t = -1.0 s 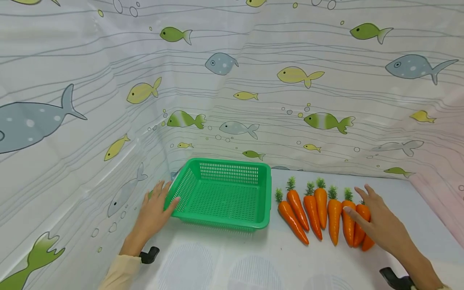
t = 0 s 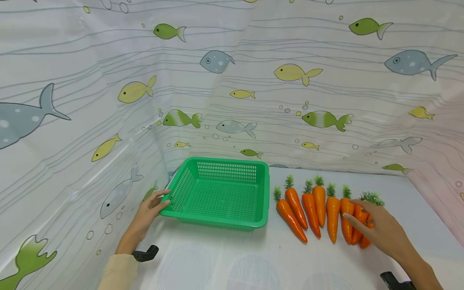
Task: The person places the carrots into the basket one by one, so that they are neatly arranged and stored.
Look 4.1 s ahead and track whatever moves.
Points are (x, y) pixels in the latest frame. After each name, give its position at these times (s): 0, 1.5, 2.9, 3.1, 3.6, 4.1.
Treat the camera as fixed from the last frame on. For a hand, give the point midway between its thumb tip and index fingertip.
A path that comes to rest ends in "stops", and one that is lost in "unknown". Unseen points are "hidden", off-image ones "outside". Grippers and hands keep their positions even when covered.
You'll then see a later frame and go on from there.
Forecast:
right hand: (345, 211) (379, 219) (377, 212) (374, 212) (368, 212) (372, 214)

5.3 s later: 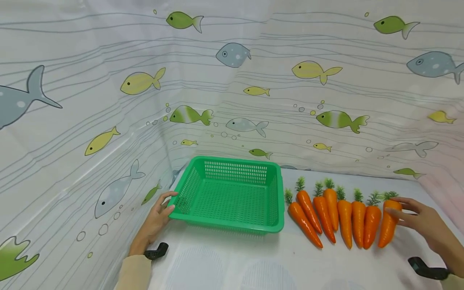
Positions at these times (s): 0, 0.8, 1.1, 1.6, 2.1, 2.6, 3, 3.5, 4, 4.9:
orange toy carrot: (389, 222) (357, 192) (338, 187) (311, 179) (285, 180) (261, 185) (243, 185) (229, 187) (214, 193) (204, 195)
right hand: (390, 204) (356, 177) (338, 171) (311, 163) (283, 163) (256, 168) (238, 170) (223, 173) (209, 178) (199, 183)

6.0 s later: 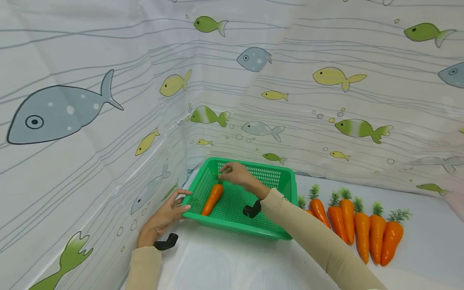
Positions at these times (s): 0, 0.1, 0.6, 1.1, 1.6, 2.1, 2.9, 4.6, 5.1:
orange toy carrot: (391, 242) (391, 242) (391, 242) (391, 242) (391, 242) (391, 242) (391, 242) (406, 244) (412, 235)
right hand: (216, 176) (220, 174) (264, 168) (322, 184) (377, 200) (403, 215) (395, 223) (399, 227) (407, 216)

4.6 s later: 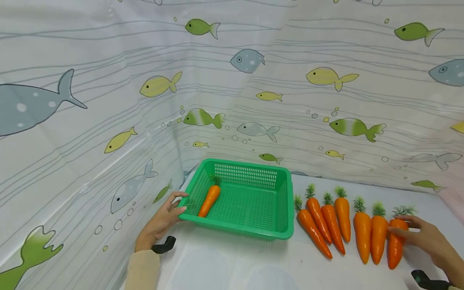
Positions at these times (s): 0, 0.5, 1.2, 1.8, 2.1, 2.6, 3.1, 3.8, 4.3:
orange toy carrot: (396, 242) (402, 233) (386, 219) (367, 208) (354, 203) (333, 193) (315, 188) (287, 187) (270, 188)
right hand: (393, 226) (402, 214) (390, 201) (367, 190) (353, 186) (332, 176) (313, 171) (283, 171) (265, 172)

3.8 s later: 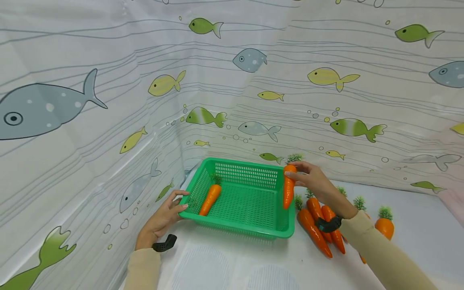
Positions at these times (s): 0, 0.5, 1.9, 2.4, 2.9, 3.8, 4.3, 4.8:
orange toy carrot: (289, 185) (272, 187) (231, 190) (226, 195) (224, 200) stops
right hand: (284, 170) (266, 171) (226, 177) (221, 184) (218, 190) (222, 189) (241, 176) (288, 175)

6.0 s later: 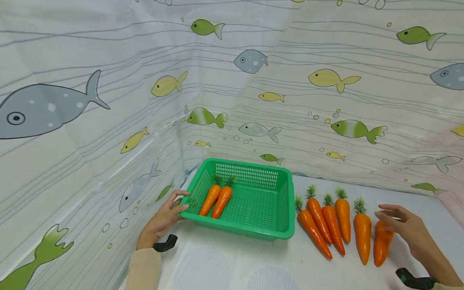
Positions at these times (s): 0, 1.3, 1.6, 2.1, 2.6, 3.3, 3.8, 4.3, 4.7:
orange toy carrot: (382, 242) (378, 239) (377, 240) (380, 239) (384, 228) (375, 214) (367, 209) (357, 206) (345, 203)
right hand: (377, 210) (374, 223) (372, 222) (376, 221) (387, 211) (379, 199) (367, 194) (358, 189) (345, 184)

